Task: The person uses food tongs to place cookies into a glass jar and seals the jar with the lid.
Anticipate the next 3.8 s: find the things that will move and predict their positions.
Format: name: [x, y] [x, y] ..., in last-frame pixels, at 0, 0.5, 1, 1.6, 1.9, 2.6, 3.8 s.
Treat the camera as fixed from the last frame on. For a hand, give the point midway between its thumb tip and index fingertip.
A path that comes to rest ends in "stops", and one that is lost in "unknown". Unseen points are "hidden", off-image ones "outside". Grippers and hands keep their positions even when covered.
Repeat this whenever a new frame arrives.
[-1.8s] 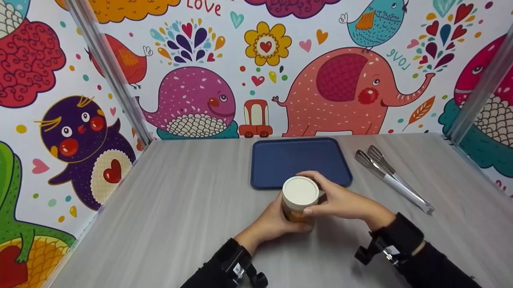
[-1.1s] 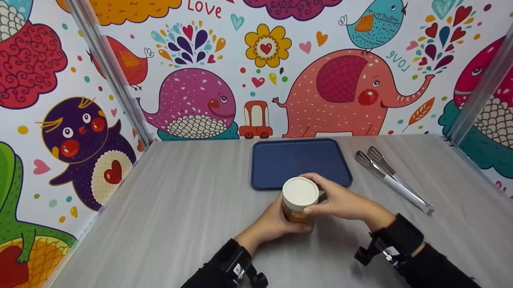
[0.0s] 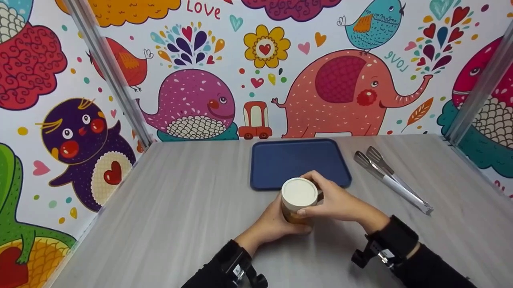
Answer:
glass jar of cookies: [297, 213] [298, 213] [297, 212] [297, 213] [297, 212] [279, 185] [221, 155]
white round jar lid: [299, 192] [300, 192] [299, 192] [298, 192] [298, 191] [279, 166] [218, 140]
left hand: [303, 209] [304, 209] [303, 209] [302, 209] [303, 209] [284, 183] [221, 155]
right hand: [297, 200] [296, 199] [294, 199] [294, 198] [300, 184] [311, 170] [314, 177]

